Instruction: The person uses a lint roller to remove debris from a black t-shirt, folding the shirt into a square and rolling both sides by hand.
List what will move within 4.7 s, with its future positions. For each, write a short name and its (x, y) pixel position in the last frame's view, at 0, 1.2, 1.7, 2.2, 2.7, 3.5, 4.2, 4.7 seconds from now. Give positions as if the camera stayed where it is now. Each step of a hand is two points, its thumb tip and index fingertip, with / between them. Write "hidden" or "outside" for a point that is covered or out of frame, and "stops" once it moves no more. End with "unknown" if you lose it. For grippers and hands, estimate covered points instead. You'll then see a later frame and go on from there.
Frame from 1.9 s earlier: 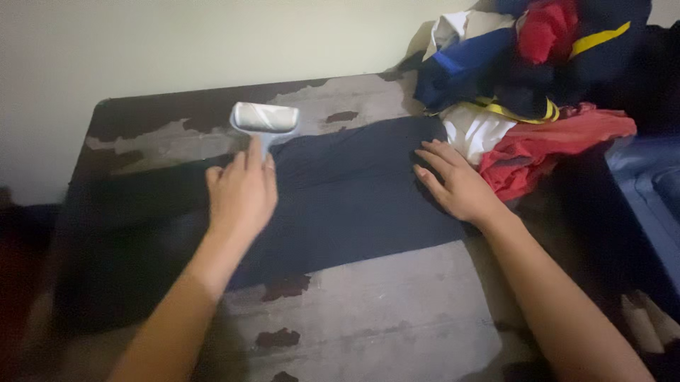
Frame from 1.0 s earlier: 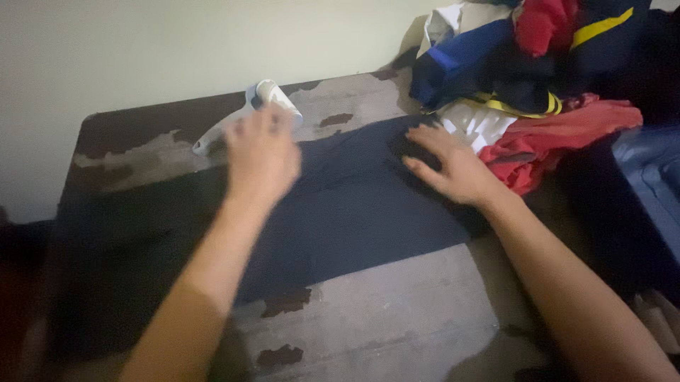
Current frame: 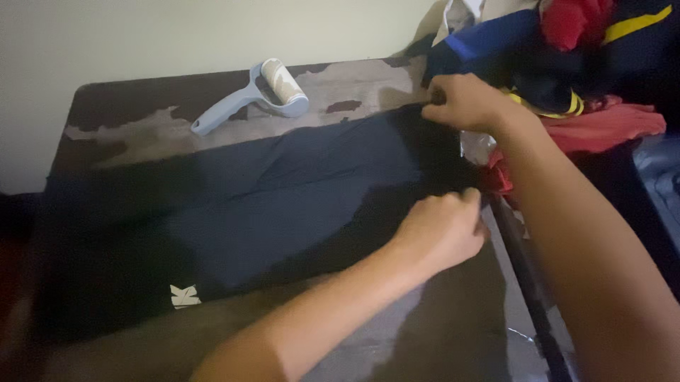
black t-shirt with white logo: (276, 207) (214, 218) (220, 217) (221, 212) (230, 212) (228, 213) (215, 222) (215, 222)
left hand: (478, 223)/(464, 209) (319, 237)/(301, 258) (318, 184)/(306, 194) (325, 218)/(295, 200) (332, 233)/(307, 199) (314, 263)/(302, 227) (330, 225)/(306, 189) (318, 210)/(311, 174)
right hand: (419, 112)/(428, 95) (305, 105)/(305, 100) (331, 114)/(326, 100) (348, 119)/(371, 91) (354, 120)/(364, 98) (361, 128)/(367, 104) (319, 156)/(344, 131) (259, 102)/(256, 75)

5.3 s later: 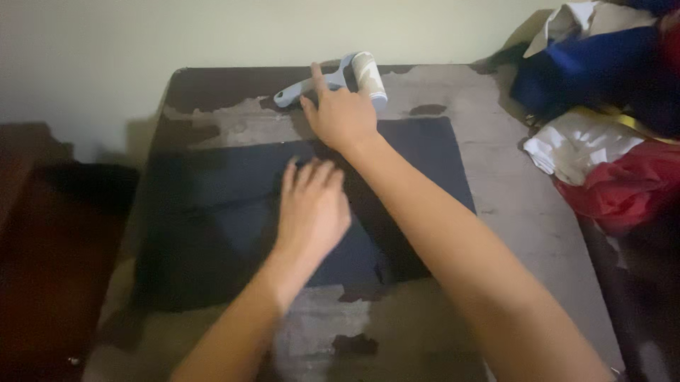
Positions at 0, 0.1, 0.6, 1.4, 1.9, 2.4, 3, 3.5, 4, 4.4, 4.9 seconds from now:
lint roller with light blue handle: (354, 77) (353, 78) (357, 78) (448, 145) (469, 155) (459, 142) (461, 147) (463, 161) (449, 166) (440, 160) (430, 134)
left hand: (338, 196)/(336, 170) (317, 182)/(317, 162) (299, 167)/(283, 147) (382, 208)/(371, 176) (434, 250)/(434, 209) (435, 248)/(435, 210) (433, 249)/(433, 210) (431, 257)/(438, 231) (410, 252)/(434, 231) (387, 218)/(397, 208) (392, 219)/(397, 200)
right hand: (298, 98)/(313, 53) (295, 95)/(316, 55) (287, 78)/(321, 75) (464, 182)/(478, 137) (495, 184)/(488, 160) (471, 172)/(473, 156) (469, 179)/(477, 159) (471, 198)/(479, 186) (466, 202)/(467, 179) (444, 202)/(451, 173) (424, 177)/(433, 149)

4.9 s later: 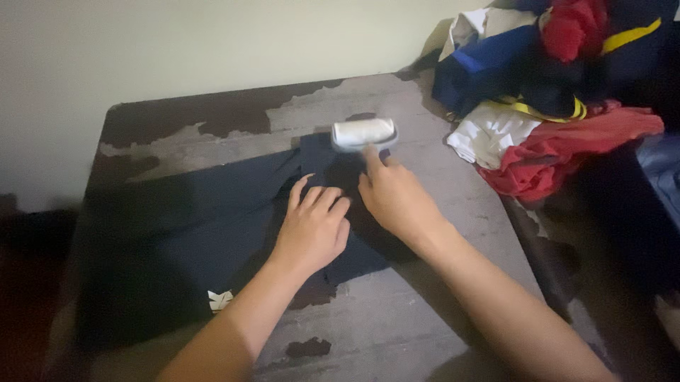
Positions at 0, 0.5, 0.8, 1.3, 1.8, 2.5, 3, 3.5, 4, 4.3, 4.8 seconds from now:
lint roller with light blue handle: (364, 138) (365, 137) (368, 145) (371, 160) (364, 140) (366, 149) (367, 148) (366, 148) (368, 158) (360, 134) (366, 155)
right hand: (365, 177)/(371, 151) (364, 177)/(373, 146) (370, 184)/(376, 161) (374, 196)/(380, 174) (368, 179)/(375, 152) (365, 191)/(377, 158) (367, 191)/(376, 158) (367, 190)/(377, 157) (369, 198)/(375, 169) (362, 174)/(368, 141) (372, 192)/(374, 166)

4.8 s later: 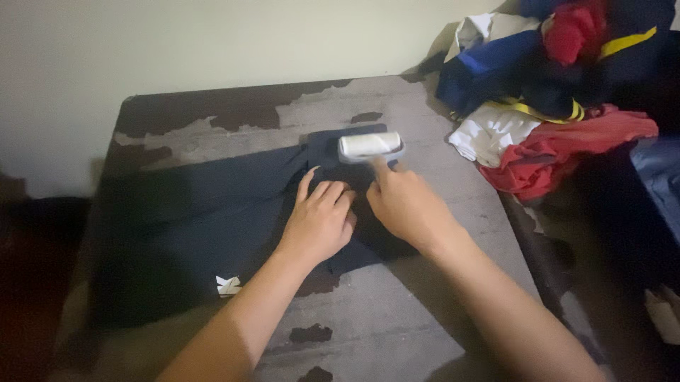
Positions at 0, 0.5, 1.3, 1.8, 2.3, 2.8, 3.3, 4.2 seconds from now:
lint roller with light blue handle: (372, 150) (372, 160) (342, 149) (333, 130) (341, 157) (340, 161) (379, 169) (404, 168)
left hand: (350, 217)/(351, 195) (346, 218)/(350, 195) (338, 233)/(338, 211) (335, 229)/(326, 204) (335, 229)/(327, 200) (336, 237)/(335, 207) (333, 250)/(362, 236) (339, 247)/(357, 238)
right hand: (377, 185)/(380, 161) (375, 193)/(379, 171) (344, 180)/(350, 166) (336, 166)/(339, 142) (347, 189)/(350, 180) (343, 195)/(350, 182) (393, 203)/(390, 176) (421, 207)/(418, 176)

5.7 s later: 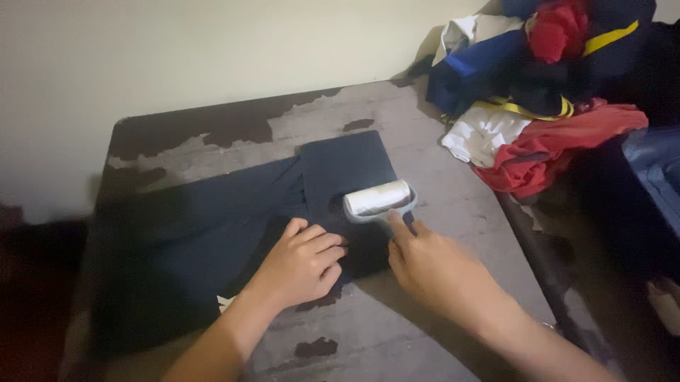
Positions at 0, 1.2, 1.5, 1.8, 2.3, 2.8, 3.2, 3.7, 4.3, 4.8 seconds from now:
lint roller with light blue handle: (380, 205) (368, 178) (373, 184) (373, 187) (381, 212) (380, 208) (381, 217) (349, 230) (341, 211) (346, 206)
left hand: (334, 262)/(341, 254) (350, 275)/(350, 247) (348, 271)/(351, 248) (347, 268)/(350, 247) (335, 242)/(325, 250) (320, 232)/(312, 209) (294, 213)/(300, 195) (274, 210)/(280, 188) (297, 221)/(285, 184) (336, 237)/(279, 178)
right hand: (396, 249)/(396, 212) (373, 222)/(379, 188) (380, 229)/(384, 193) (383, 233)/(385, 198) (394, 256)/(395, 220) (395, 256)/(399, 223) (393, 263)/(391, 227) (364, 284)/(366, 237) (354, 263)/(356, 220) (359, 253)/(357, 213)

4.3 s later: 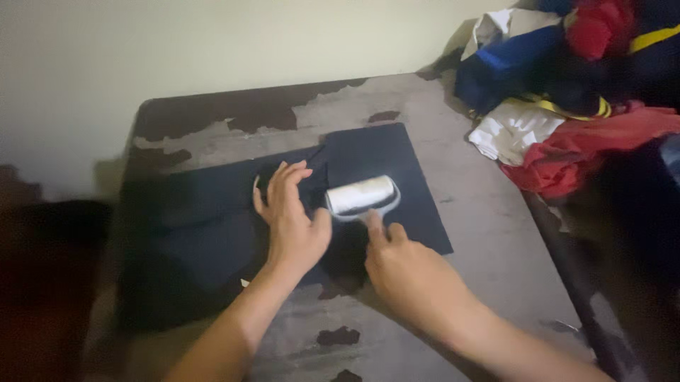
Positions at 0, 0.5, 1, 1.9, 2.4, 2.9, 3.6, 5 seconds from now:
lint roller with light blue handle: (363, 202) (368, 197) (358, 180) (366, 204) (417, 195) (441, 219) (445, 242) (436, 225)
left hand: (317, 210)/(307, 172) (356, 228)/(300, 166) (352, 231)/(296, 171) (354, 245)/(299, 173) (356, 247)/(306, 164) (376, 250)/(362, 209) (377, 264)/(357, 209) (371, 253)/(355, 209)
right hand: (375, 254)/(377, 212) (380, 245)/(379, 205) (369, 223)/(368, 188) (377, 250)/(378, 211) (437, 237)/(432, 199) (464, 279)/(457, 231) (470, 301)/(461, 257) (450, 289)/(450, 241)

